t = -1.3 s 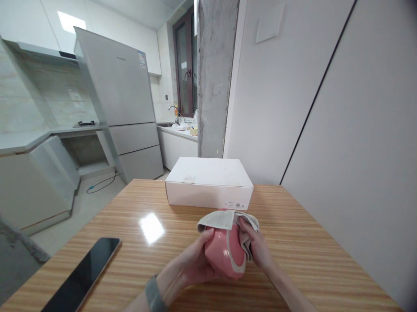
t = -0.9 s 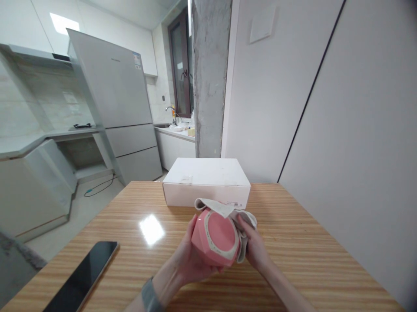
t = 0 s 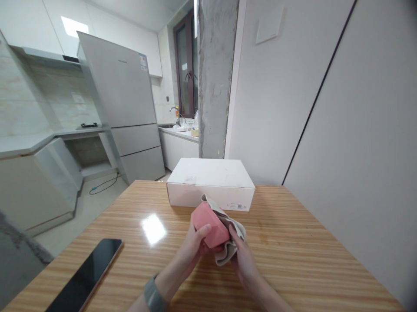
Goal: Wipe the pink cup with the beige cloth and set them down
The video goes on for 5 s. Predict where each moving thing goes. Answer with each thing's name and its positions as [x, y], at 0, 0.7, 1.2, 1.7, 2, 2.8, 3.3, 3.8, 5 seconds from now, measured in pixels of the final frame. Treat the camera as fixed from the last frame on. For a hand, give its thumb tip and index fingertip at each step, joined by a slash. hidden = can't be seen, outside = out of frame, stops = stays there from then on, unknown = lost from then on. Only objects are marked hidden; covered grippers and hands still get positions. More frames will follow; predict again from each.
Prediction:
pink cup: [210, 224] [216, 223] [217, 226] [217, 227] [220, 230] [221, 232] [222, 231] [219, 229] [245, 244]
beige cloth: [231, 231] [233, 236] [233, 238] [235, 238] [237, 234] [240, 230] [240, 230] [238, 228] [311, 291]
left hand: [212, 225]/[209, 211] [224, 240]/[206, 205] [220, 235]/[205, 208] [218, 230]/[206, 206] [226, 249]/[213, 209] [227, 258]/[217, 211] [227, 256]/[210, 206] [223, 250]/[208, 207] [253, 259]/[232, 211]
right hand: [230, 223]/[222, 218] [234, 220]/[226, 218] [234, 221]/[228, 218] [234, 223]/[228, 220] [234, 221]/[228, 219] [236, 218]/[228, 216] [237, 216]/[231, 215] [238, 216]/[231, 214] [323, 282]/[312, 273]

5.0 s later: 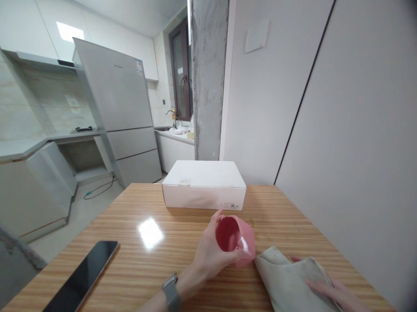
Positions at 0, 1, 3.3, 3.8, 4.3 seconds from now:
pink cup: [236, 240] [270, 232] [266, 229] stops
left hand: [242, 253]/[224, 210] [283, 242]/[270, 212] [204, 286]/[207, 293] stops
right hand: [306, 272]/[297, 265] [313, 265]/[314, 252] [218, 280]/[219, 294] unknown

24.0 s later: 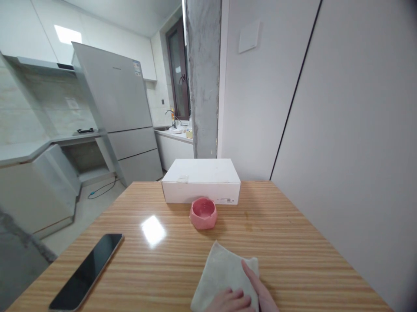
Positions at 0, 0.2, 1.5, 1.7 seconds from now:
pink cup: [203, 213] [203, 213] [209, 223] hidden
beige cloth: [226, 276] [240, 276] [226, 206] [211, 219]
right hand: [243, 264]/[234, 263] [253, 262]/[243, 265] [228, 208]/[226, 206] [214, 240]/[207, 220]

